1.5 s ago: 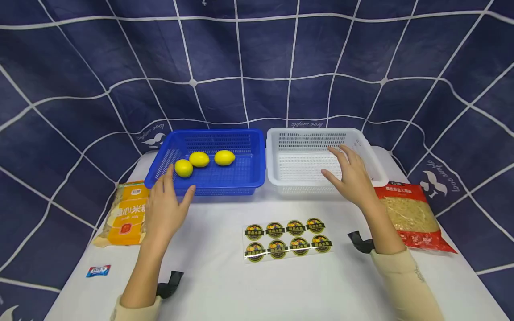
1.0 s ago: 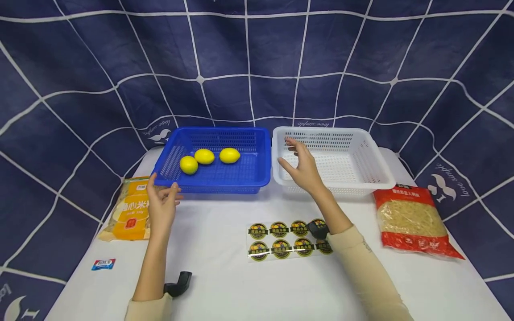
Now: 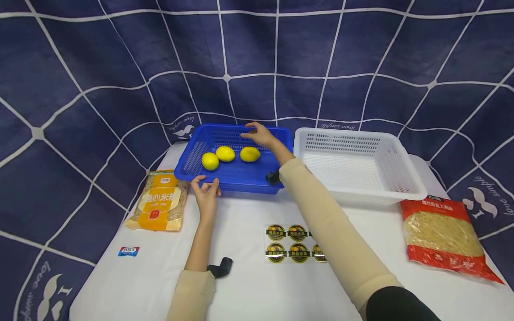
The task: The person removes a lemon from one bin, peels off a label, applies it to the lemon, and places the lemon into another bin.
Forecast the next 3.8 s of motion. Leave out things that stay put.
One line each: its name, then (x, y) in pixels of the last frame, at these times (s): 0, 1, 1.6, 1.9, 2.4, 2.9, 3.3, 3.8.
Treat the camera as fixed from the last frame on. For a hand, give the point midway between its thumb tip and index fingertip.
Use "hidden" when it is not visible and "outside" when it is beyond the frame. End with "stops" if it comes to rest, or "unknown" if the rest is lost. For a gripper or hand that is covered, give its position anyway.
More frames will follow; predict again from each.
yellow lemon: (250, 154) (248, 156) (249, 156) (250, 149) (244, 127) (260, 125) (318, 179) (313, 216)
right hand: (239, 130) (243, 154) (244, 155) (245, 148) (239, 125) (257, 124) (314, 182) (309, 217)

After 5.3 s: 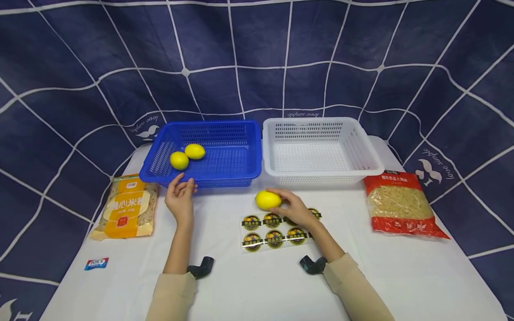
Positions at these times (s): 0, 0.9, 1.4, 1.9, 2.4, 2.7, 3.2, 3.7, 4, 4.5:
left hand: (181, 177) (181, 177) (180, 178) (201, 187) (235, 215) (242, 226) stops
right hand: (266, 202) (267, 200) (272, 197) (288, 200) (296, 212) (292, 220) (290, 222) (290, 222) (289, 225) (286, 224)

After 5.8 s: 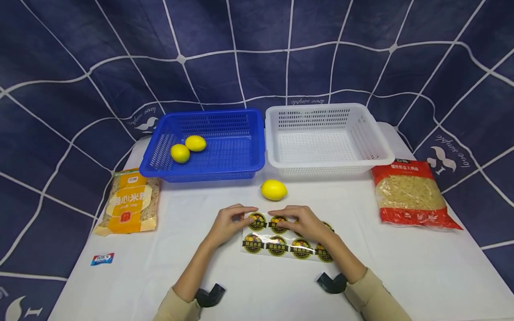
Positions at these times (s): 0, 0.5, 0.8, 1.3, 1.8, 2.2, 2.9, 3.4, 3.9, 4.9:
yellow lemon: (274, 190) (274, 190) (274, 190) (274, 190) (274, 190) (274, 190) (274, 190) (274, 190) (273, 190) (267, 202)
round black and gold label: (257, 222) (257, 222) (256, 224) (256, 225) (257, 225) (257, 226) (255, 217) (250, 211) (247, 210) (257, 201)
left hand: (252, 218) (251, 218) (251, 219) (252, 220) (252, 220) (252, 220) (246, 213) (240, 208) (237, 207) (249, 194)
right hand: (271, 222) (271, 222) (271, 223) (270, 223) (271, 223) (271, 223) (271, 227) (279, 204) (271, 190) (265, 203)

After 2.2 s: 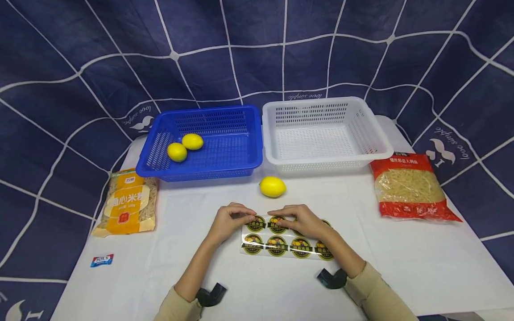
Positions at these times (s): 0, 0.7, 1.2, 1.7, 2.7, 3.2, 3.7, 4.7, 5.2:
yellow lemon: (272, 186) (272, 186) (272, 186) (272, 187) (266, 200) stops
round black and gold label: (256, 224) (253, 215) (249, 210) (246, 208) (255, 199) (264, 201) stops
left hand: (251, 218) (245, 211) (239, 207) (235, 205) (247, 193) (257, 195) stops
right hand: (270, 221) (271, 225) (278, 202) (269, 187) (264, 201) (265, 202) (265, 202) (265, 197) (265, 197)

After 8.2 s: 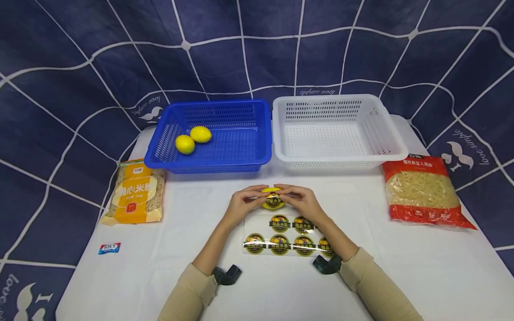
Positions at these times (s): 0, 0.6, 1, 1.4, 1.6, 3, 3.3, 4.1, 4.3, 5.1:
right hand: (277, 198) (276, 199) (278, 198) (275, 200) (274, 201) (275, 201) (274, 202) (276, 199) (275, 199) (344, 159)

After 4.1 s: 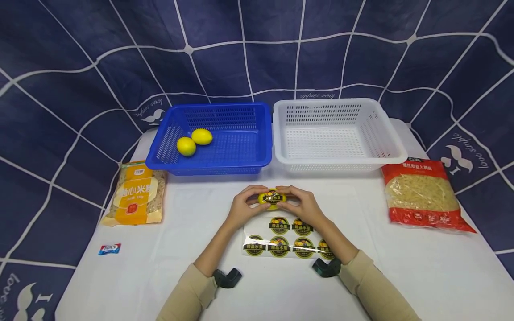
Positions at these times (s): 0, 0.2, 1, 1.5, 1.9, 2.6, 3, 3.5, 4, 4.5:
yellow lemon: (272, 199) (272, 199) (272, 200) (273, 200) (272, 201) (296, 136) (309, 130) (317, 135) (315, 146) (319, 149)
round black and gold label: (272, 197) (272, 197) (272, 196) (272, 197) (272, 199) (297, 133) (314, 128) (321, 131) (318, 143) (322, 145)
left hand: (266, 200) (266, 201) (266, 200) (266, 200) (268, 201) (291, 135) (310, 127) (319, 131) (317, 143) (313, 146)
right hand: (276, 201) (275, 200) (344, 161) (360, 160) (359, 160) (359, 162) stops

